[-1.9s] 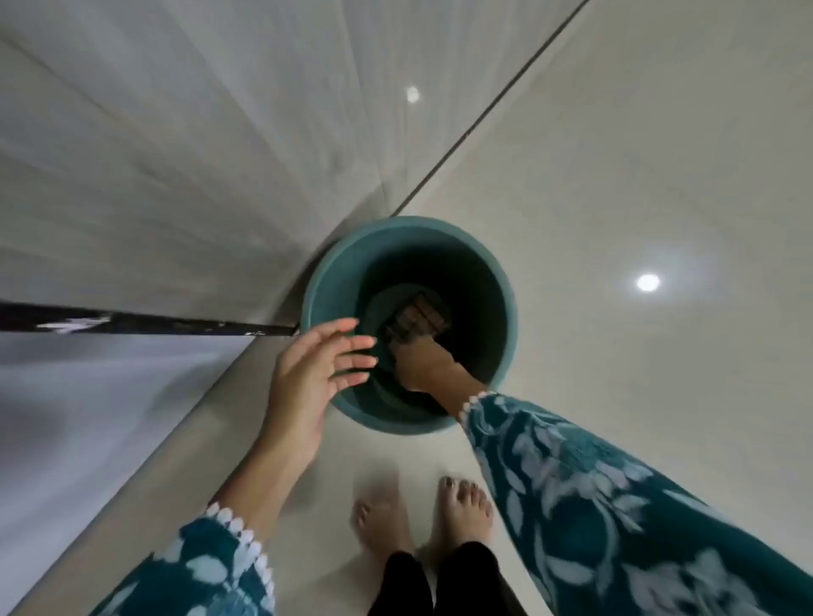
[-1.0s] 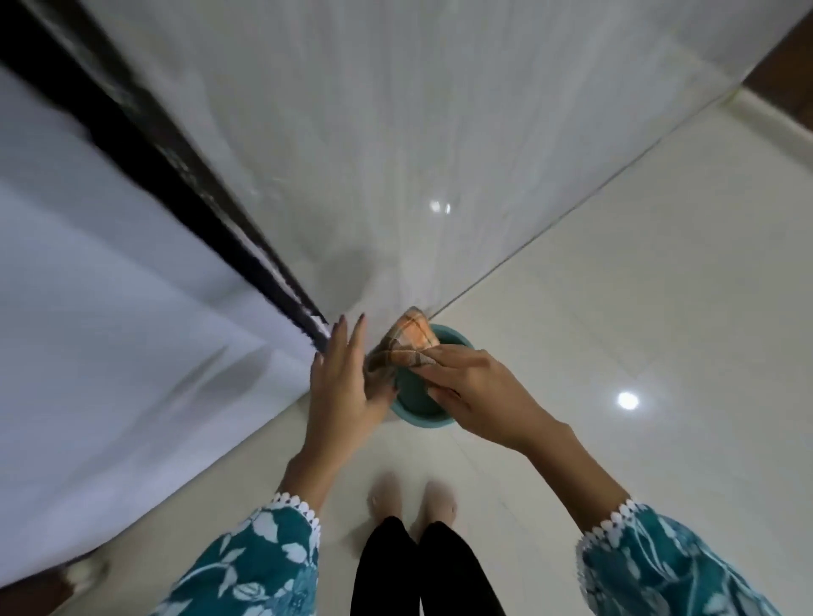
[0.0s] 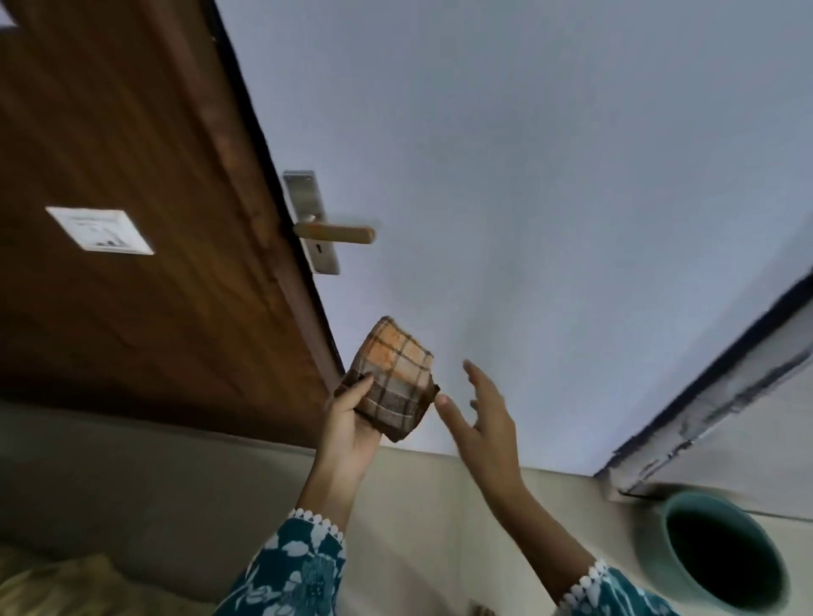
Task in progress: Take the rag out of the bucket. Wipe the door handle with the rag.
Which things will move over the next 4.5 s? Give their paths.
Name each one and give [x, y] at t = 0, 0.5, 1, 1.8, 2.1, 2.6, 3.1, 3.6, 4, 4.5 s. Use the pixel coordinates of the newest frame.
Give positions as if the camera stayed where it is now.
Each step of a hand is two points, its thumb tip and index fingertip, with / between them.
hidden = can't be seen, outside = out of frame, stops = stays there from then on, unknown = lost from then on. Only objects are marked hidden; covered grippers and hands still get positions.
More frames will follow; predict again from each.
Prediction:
orange and brown plaid rag: [393, 378] [356, 297] [318, 270] [309, 224] [290, 206] [306, 227] [301, 226] [298, 224] [296, 222] [313, 230]
left hand: [378, 377]/[387, 363] [354, 318]/[357, 309] [307, 255]/[330, 247] [211, 208]/[230, 205] [187, 192]/[208, 189] [227, 168]/[200, 127] [229, 168]/[192, 127] stops
right hand: [433, 392]/[453, 366] [340, 292]/[339, 282] [309, 290]/[311, 234] [306, 232]/[293, 207] [269, 197]/[284, 203] [316, 237]/[308, 233] [320, 234]/[311, 231] [310, 227]/[309, 234] [305, 249]/[295, 248] [326, 234]/[315, 236]

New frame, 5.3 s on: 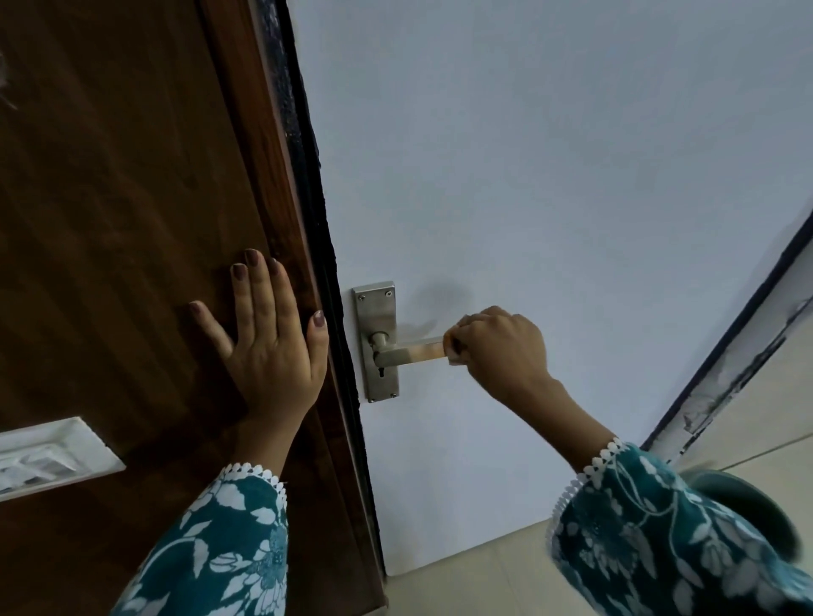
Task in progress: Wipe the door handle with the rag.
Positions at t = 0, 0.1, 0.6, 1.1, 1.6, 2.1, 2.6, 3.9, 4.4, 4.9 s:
orange and brown plaid rag: [455, 347] [432, 351] [466, 360] [480, 369] [458, 382] [448, 388] [420, 391] [437, 392] [392, 338] [450, 349]
left hand: [309, 305]/[263, 259] [310, 305]/[265, 260] [308, 306]/[261, 261] [311, 307]/[265, 259] [310, 310]/[265, 262] [312, 312]/[269, 265] stops
right hand: [470, 352]/[460, 360] [459, 365]/[443, 369] [482, 360]/[456, 353] [491, 353]/[479, 333] [465, 365]/[454, 344] [451, 374]/[440, 355] [416, 381]/[412, 355] [437, 374]/[429, 369] [401, 355]/[400, 323] [450, 357]/[455, 338]

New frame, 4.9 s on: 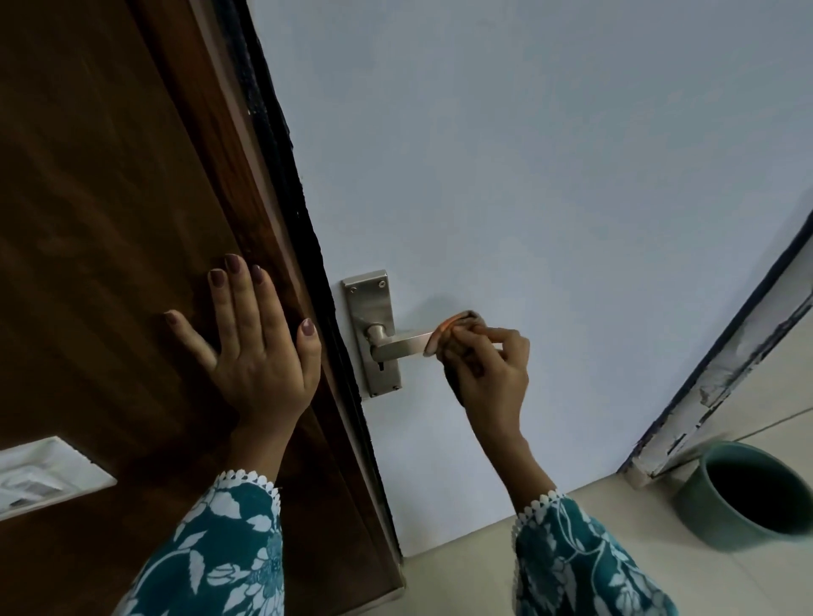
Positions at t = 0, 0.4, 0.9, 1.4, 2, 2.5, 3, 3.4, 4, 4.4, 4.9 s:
orange and brown plaid rag: [452, 340] [391, 358] [390, 367] [393, 359] [485, 328] [371, 353] [463, 349] [456, 341] [532, 350] [432, 333] [423, 335]
right hand: [453, 349]/[457, 329] [390, 366]/[397, 357] [383, 374]/[393, 364] [392, 371]/[398, 365] [486, 323]/[488, 299] [389, 338]/[385, 330] [443, 339]/[435, 334] [422, 346]/[410, 314] [514, 315]/[522, 293] [394, 343]/[385, 321] [422, 362]/[414, 338]

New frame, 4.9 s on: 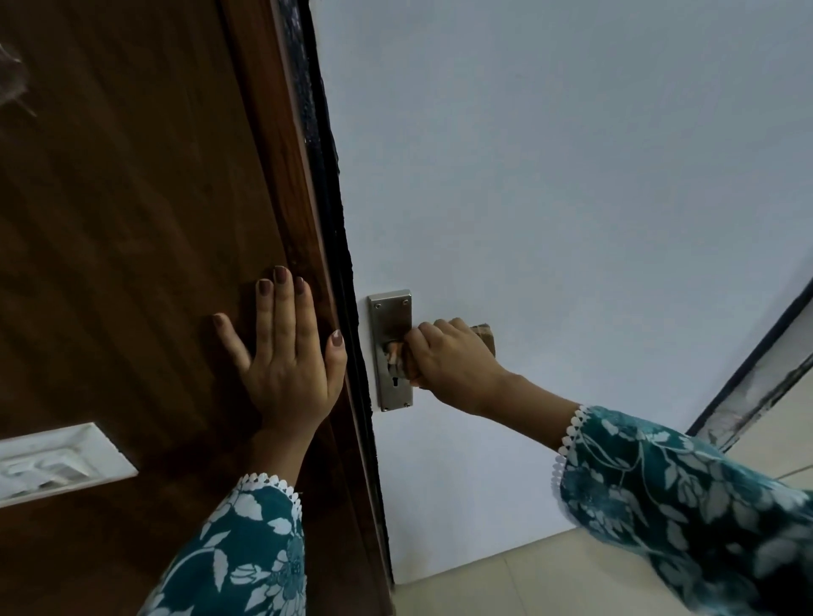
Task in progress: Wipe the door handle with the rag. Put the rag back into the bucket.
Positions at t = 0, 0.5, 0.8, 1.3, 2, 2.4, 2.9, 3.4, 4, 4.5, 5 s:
orange and brown plaid rag: [438, 353] [468, 349] [459, 351] [511, 379] [380, 385] [472, 363] [376, 389] [456, 391] [570, 410] [767, 485] outside
left hand: [330, 326]/[295, 280] [330, 326]/[295, 278] [329, 325]/[295, 280] [328, 323]/[294, 276] [329, 327]/[294, 280] [328, 328]/[293, 282] [328, 328]/[295, 282] [329, 325]/[292, 278] [539, 379]/[533, 362] [750, 454]/[761, 452] outside
right hand: [436, 379]/[430, 356] [479, 365]/[483, 345] [435, 370]/[417, 366] [494, 356]/[492, 344] [408, 358]/[404, 350] [494, 335]/[488, 339] [394, 357]/[409, 358] [464, 357]/[472, 356] [583, 369]/[560, 377] outside outside

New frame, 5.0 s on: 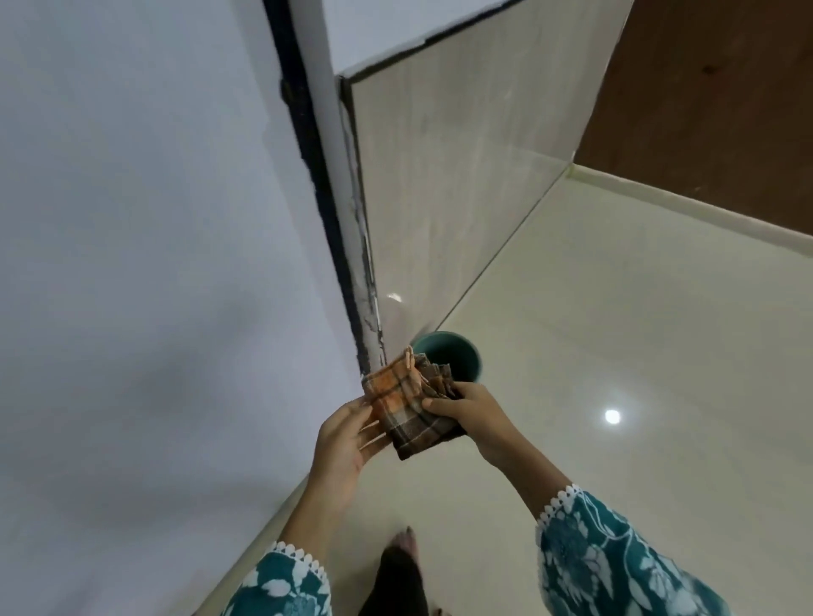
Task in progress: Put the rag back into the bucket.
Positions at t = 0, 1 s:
orange and brown plaid rag: [412, 404] [460, 354]
left hand: [374, 403]/[384, 398] [432, 346]/[432, 345]
right hand: [421, 404]/[423, 396] [463, 351]/[463, 352]

